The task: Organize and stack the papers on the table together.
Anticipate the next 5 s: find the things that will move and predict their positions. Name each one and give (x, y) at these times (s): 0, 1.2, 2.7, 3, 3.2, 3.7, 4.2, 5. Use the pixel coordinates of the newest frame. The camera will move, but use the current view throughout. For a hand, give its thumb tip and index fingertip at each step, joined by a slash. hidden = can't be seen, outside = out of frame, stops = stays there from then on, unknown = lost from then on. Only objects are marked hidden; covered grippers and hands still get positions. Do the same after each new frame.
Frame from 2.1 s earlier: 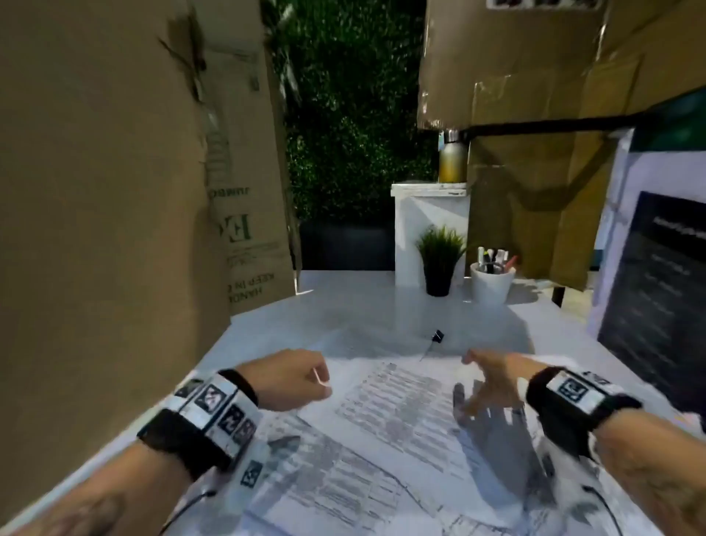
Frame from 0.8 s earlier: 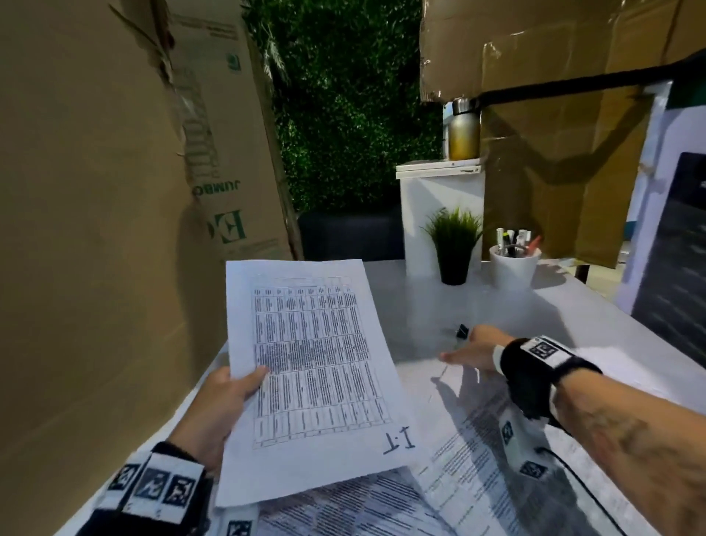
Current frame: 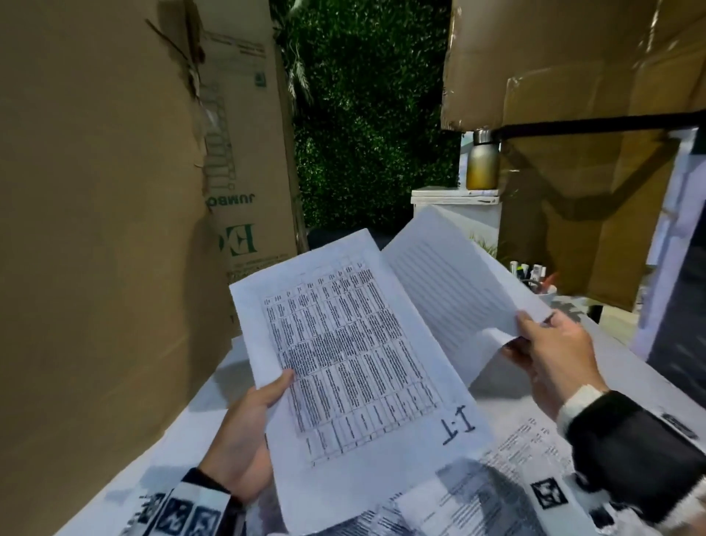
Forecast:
stack of printed papers marked I.T: (351, 370) (422, 352) (395, 354) (279, 366) (233, 390) (244, 416) (320, 404) (328, 432)
printed table sheet marked I.T: hidden outside outside outside outside outside (404, 411) hidden
left hand: (298, 368)/(311, 369) (353, 375)/(347, 400) (353, 388)/(326, 341) (235, 384)/(247, 380) (191, 408)/(204, 401) (196, 439)/(210, 428) (256, 434)/(273, 415) (290, 434)/(300, 429)
right hand: (520, 311)/(515, 307) (484, 364)/(461, 339) (460, 368)/(449, 336) (422, 398)/(420, 420) outside/(410, 481) outside/(411, 514) (450, 411)/(428, 411) (543, 458)/(542, 407)

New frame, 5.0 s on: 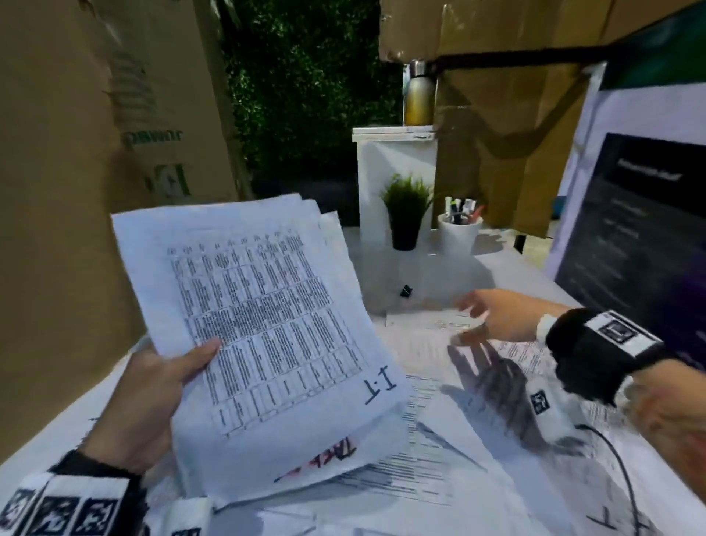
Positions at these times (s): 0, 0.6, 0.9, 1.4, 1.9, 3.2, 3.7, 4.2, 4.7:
stack of printed papers marked I.T: (263, 337) (278, 337) (277, 319) (348, 327) (298, 285) (260, 316) (273, 316) (306, 297) (321, 326)
printed table sheet marked I.T: (541, 425) (529, 418) (493, 279) hidden hidden hidden hidden hidden hidden
white printed form sheet: (436, 348) (436, 348) (436, 348) (436, 348) (436, 348) (433, 392) (442, 399) (417, 236) hidden
left hand: (226, 340)/(237, 338) (238, 344)/(248, 323) (236, 330)/(252, 308) (295, 325)/(308, 314) (247, 311)/(252, 294) (210, 330)/(215, 303) (223, 330)/(227, 304) (248, 318)/(241, 279) (265, 323)/(275, 305)
right hand: (447, 344)/(454, 310) (485, 343)/(482, 339) (512, 225)/(560, 232) (435, 273)/(410, 292) (396, 295)/(383, 298) (427, 394)/(421, 339) (426, 379)/(420, 341) (428, 275)/(415, 272) (374, 312)/(374, 311)

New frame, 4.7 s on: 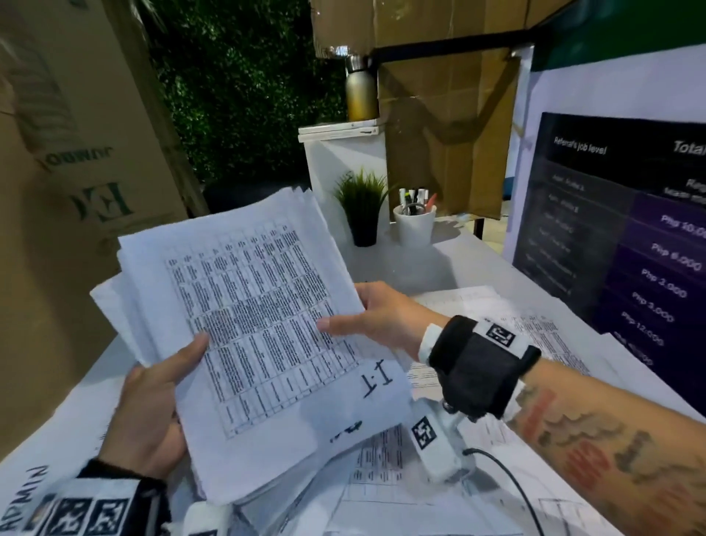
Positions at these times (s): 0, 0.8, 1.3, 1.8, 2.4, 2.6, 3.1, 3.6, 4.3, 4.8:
stack of printed papers marked I.T: (265, 337) (229, 322) (227, 323) (226, 324) (237, 322) (241, 316) (244, 291) (291, 268) (287, 272) (217, 277)
printed table sheet: (529, 343) (530, 383) (469, 315) (467, 347) (456, 355) (462, 356) (427, 253) hidden hidden hidden
left hand: (206, 341)/(218, 321) (181, 348)/(200, 332) unknown
right hand: (314, 316)/(319, 314) (481, 347)/(487, 299) (518, 260)/(531, 266) (482, 290)/(505, 261) (422, 323)/(420, 305) (428, 327)/(423, 312) (435, 207)/(438, 213) (371, 214)/(356, 222) (340, 228)/(336, 204) (337, 201)/(310, 257)

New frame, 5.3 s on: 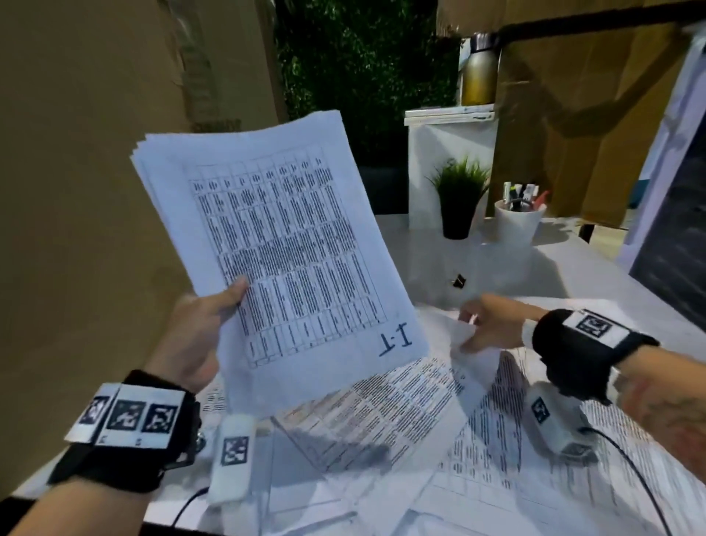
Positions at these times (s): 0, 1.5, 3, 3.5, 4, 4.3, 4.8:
stack of printed papers marked I.T: (287, 263) (311, 244) (354, 215) (400, 264) (424, 273) (409, 270) (392, 280)
printed table sheet: (518, 442) (625, 286) (539, 284) hidden hidden hidden hidden
left hand: (246, 278)/(255, 275) (276, 262)/(269, 245) (312, 235)/(313, 228) (335, 264)/(341, 251) (373, 275)/(356, 257) (365, 262)/(359, 248) (338, 294)/(340, 308)
right hand: (458, 351)/(464, 332) (601, 239)/(614, 243) (518, 274)/(510, 266) (510, 213)/(479, 220) (477, 253)/(468, 220) (474, 224)/(467, 207) (461, 210)/(440, 218)

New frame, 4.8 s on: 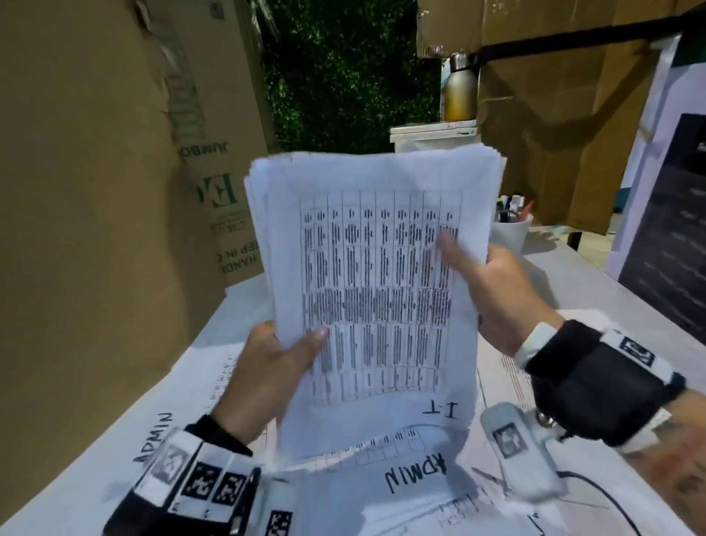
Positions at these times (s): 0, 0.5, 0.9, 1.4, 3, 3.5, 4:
stack of printed papers marked I.T: (377, 301) (248, 268) (243, 279) (272, 251) (345, 255) (325, 253) (348, 316)
printed sheet marked ADMIN: (381, 464) (348, 443) (370, 393) (363, 380) hidden hidden hidden
left hand: (324, 317)/(326, 331) (217, 303)/(223, 293) (212, 312)/(223, 299) (238, 295)/(251, 283) (276, 280)/(281, 263) (268, 276)/(270, 268) (298, 282)/(284, 251)
right hand: (442, 230)/(423, 237) (384, 410)/(401, 348) (405, 336)/(410, 291) (391, 238)/(374, 235) unknown

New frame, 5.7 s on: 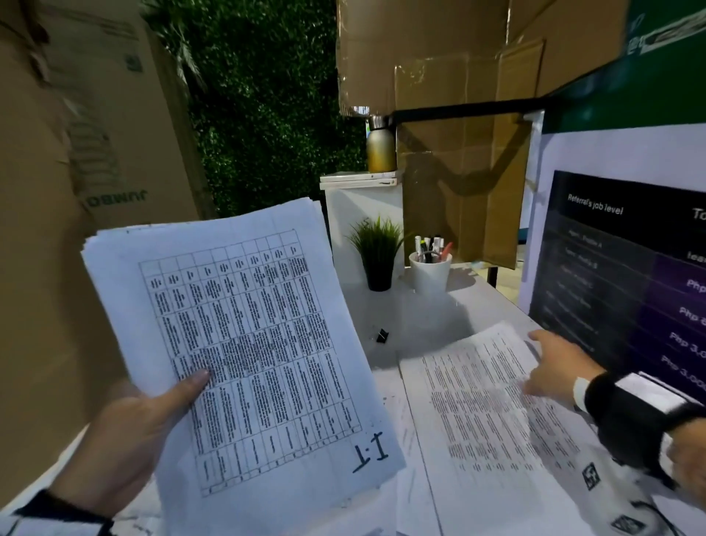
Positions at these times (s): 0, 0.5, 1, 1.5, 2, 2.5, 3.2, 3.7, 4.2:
stack of printed papers marked I.T: (248, 370) (335, 361) (279, 270) (246, 369) (117, 345) (204, 339) (217, 381) (56, 352) (43, 365)
printed text sheet: (496, 425) (448, 273) hidden hidden hidden hidden hidden hidden hidden
printed sheet marked H.R: hidden hidden (281, 480) (278, 471) (276, 466) (270, 252) hidden hidden hidden
printed text sheet: hidden hidden hidden hidden hidden (190, 511) (190, 511) (190, 511) (195, 476)
left hand: (191, 379)/(187, 371) (266, 362)/(286, 332) (224, 305)/(187, 262) (208, 379)/(198, 370) (66, 378)/(79, 366) (145, 356)/(169, 349) (157, 408)/(154, 378) outside outside
right hand: (525, 392)/(527, 345) (445, 264)/(426, 262) (351, 277)/(349, 249) (327, 305)/(309, 341) (327, 429)/(331, 402) (316, 331)/(298, 324) (260, 363)/(268, 337) (267, 389)/(295, 352) (282, 395)/(287, 387)

